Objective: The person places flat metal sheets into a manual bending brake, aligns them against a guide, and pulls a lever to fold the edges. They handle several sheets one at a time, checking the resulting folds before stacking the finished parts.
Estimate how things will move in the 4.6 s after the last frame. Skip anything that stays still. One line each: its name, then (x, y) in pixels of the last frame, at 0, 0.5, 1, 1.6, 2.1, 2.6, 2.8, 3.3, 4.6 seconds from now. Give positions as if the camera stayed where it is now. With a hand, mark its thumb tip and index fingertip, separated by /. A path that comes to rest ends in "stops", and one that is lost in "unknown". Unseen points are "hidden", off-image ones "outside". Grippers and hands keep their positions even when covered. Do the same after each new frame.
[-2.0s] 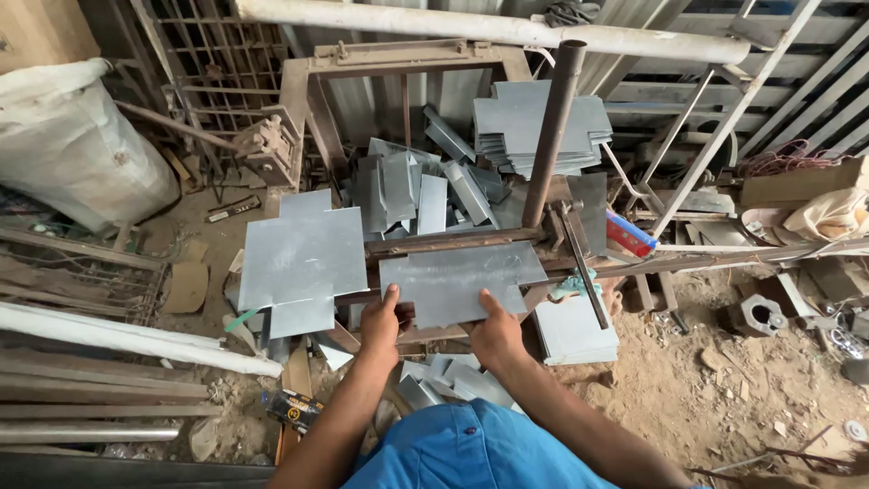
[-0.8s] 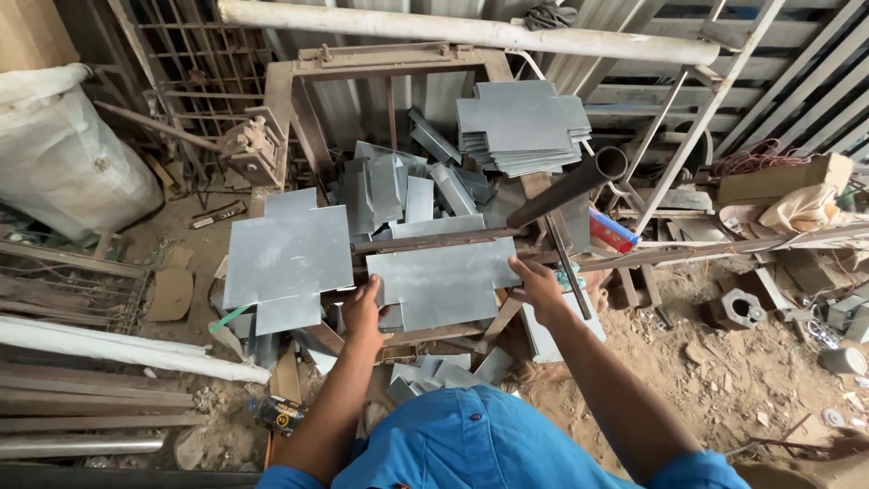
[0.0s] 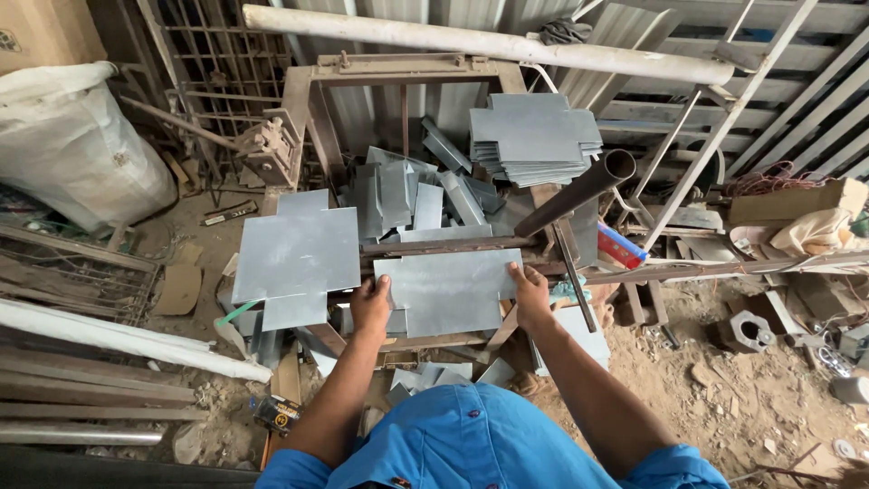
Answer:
notched metal sheet: (449, 280) (449, 281) (449, 281) (449, 281) (449, 281) (450, 280) (450, 279) (450, 280) (462, 295)
left hand: (387, 277)/(388, 284) (386, 276)/(388, 285) (386, 275)/(387, 283) (386, 273)/(386, 280) (386, 274)/(386, 282) (386, 273)/(386, 284) (386, 273)/(388, 283) (386, 273)/(387, 284) (544, 224)/(533, 179)
right hand: (512, 264)/(506, 271) (514, 267)/(504, 268) (514, 266)/(503, 268) (514, 265)/(504, 266) (515, 266)/(504, 266) (515, 267)/(503, 267) (514, 267)/(502, 267) (513, 266)/(502, 267) (629, 117)/(603, 153)

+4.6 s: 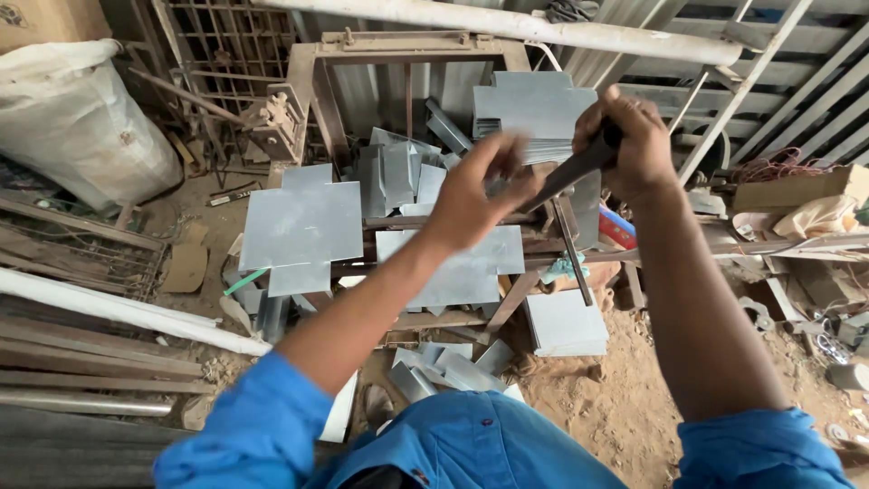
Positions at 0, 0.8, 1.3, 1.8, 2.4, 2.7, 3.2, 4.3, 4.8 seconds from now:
notched metal sheet: (459, 261) (459, 261) (459, 261) (459, 261) (456, 233) (460, 205) (458, 199) (518, 212) (453, 229)
rusty pipe lever of the bending brake: (570, 170) (574, 226) (540, 296) (530, 285) (584, 193) (565, 135) (549, 106) (544, 116) (544, 116)
left hand: (536, 189)/(526, 147) (648, 212)/(632, 225) (572, 413)/(593, 396) (549, 400)/(567, 371) (481, 239)/(467, 227) (487, 205)/(466, 194) (481, 193)/(459, 175) (478, 236)/(474, 192) (422, 301)/(432, 300)
right hand: (620, 87)/(595, 122) (622, 218)/(612, 216) (560, 338)/(588, 351) (516, 369)/(520, 357) (661, 179)/(608, 178) (603, 51)/(594, 52) (541, 129)/(536, 130) (544, 281)/(538, 266) (460, 308)/(446, 289)

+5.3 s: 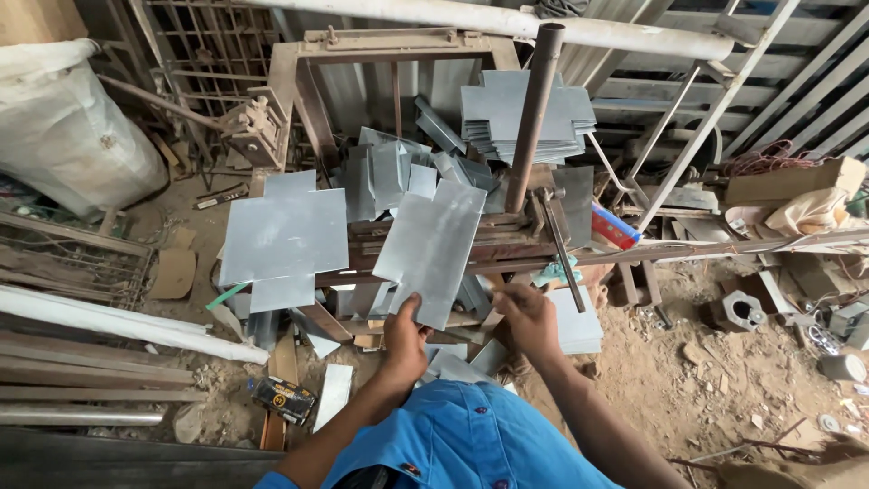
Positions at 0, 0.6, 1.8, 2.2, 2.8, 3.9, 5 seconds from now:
notched metal sheet: (430, 249) (447, 285) (453, 287) (459, 286) (455, 281) (451, 267) (458, 264)
left hand: (413, 296)/(419, 295) (402, 315)/(406, 316) (402, 302)/(422, 305) (419, 311)/(431, 314) (406, 305)/(418, 306) (387, 288)/(402, 287) (395, 280)/(399, 288)
right hand: (496, 297)/(494, 290) (522, 242)/(494, 241) (529, 252)/(513, 247) stops

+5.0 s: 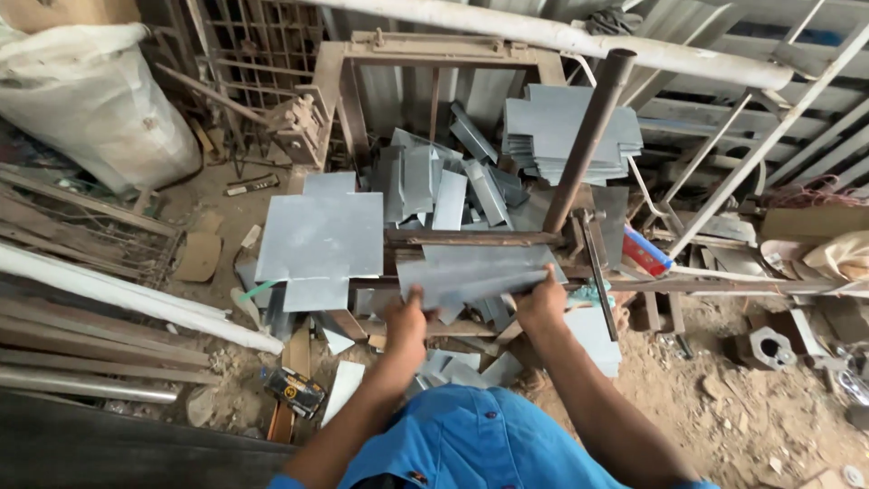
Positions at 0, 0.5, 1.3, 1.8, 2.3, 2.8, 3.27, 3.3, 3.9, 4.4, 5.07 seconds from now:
rusty pipe lever of the bending brake: (588, 140) (588, 140) (588, 140) (588, 140) (588, 140) (588, 140) (588, 140) (588, 140) (588, 140) (588, 140) (614, 199)
left hand: (416, 286)/(420, 294) (405, 269)/(411, 283) (410, 269)/(410, 272) (408, 261)/(404, 262) (410, 263)/(407, 267) (410, 262)/(408, 267) (408, 263)/(406, 267) (408, 263)/(406, 266) (409, 262)/(406, 269) (409, 261)/(405, 269) (435, 345)/(445, 356)
right hand: (551, 266)/(533, 261) (530, 271)/(523, 272) (543, 271)/(529, 274) (533, 259)/(526, 264) (534, 256)/(527, 263) (536, 257)/(528, 261) (534, 257)/(524, 262) (534, 257)/(525, 262) (536, 256)/(527, 259) (533, 259)/(527, 266) (760, 124)/(670, 130)

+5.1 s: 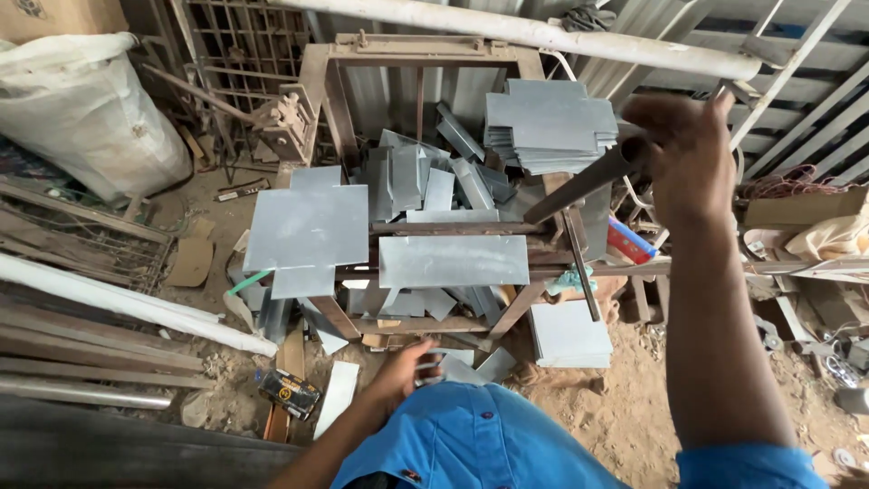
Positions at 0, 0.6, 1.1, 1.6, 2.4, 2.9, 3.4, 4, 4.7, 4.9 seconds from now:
notched metal sheet: (454, 255) (454, 255) (454, 255) (454, 255) (454, 255) (445, 240) (457, 209) (467, 223) (474, 259) (503, 236)
rusty pipe lever of the bending brake: (587, 181) (590, 183) (610, 243) (571, 287) (554, 291) (581, 233) (576, 125) (557, 120) stops
left hand: (425, 336)/(435, 346) (692, 116)/(667, 123) (672, 230)/(637, 239) (613, 409)/(613, 389) (510, 301)/(504, 262) (482, 260)/(479, 208) (493, 221)/(473, 172) (493, 233)/(478, 198) (491, 278)/(491, 227) (492, 276)/(493, 218)
right hand: (716, 102)/(635, 113) (667, 124)/(630, 120) (665, 240)/(628, 226) (577, 333)/(598, 344) (548, 415)/(540, 396) (650, 285)/(596, 295) (545, 155)/(580, 132) (508, 238)/(529, 210) (512, 281)/(518, 276) (537, 288)/(516, 269)

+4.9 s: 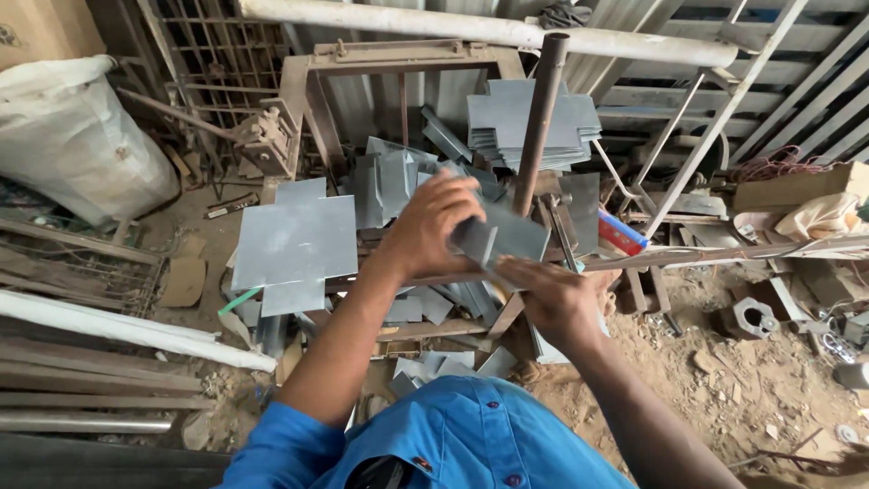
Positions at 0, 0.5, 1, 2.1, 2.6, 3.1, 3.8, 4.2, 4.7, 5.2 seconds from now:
notched metal sheet: (489, 234) (461, 228) (462, 230) (492, 272) (427, 124) (436, 192) (440, 200) stops
notched metal sheet: (296, 243) (296, 243) (296, 243) (294, 241) (304, 242) (299, 241) (304, 251) (420, 250) (458, 303) (454, 303)
left hand: (481, 273)/(480, 216) (424, 322)/(420, 296) (395, 307)/(391, 294) (279, 306)/(265, 307) (285, 313)/(293, 318) (284, 295)/(295, 295) (299, 303)/(299, 294) (361, 310)/(370, 294) (394, 315)/(405, 312) (397, 309)/(406, 306)
right hand: (526, 284)/(505, 266) (468, 299)/(448, 280) (471, 295)/(447, 274) (545, 294)/(536, 285) (460, 119)/(458, 94) (442, 174)/(437, 159) (498, 327)/(493, 324) (545, 300)/(494, 265) (511, 303)/(501, 295) (502, 310)/(496, 304)

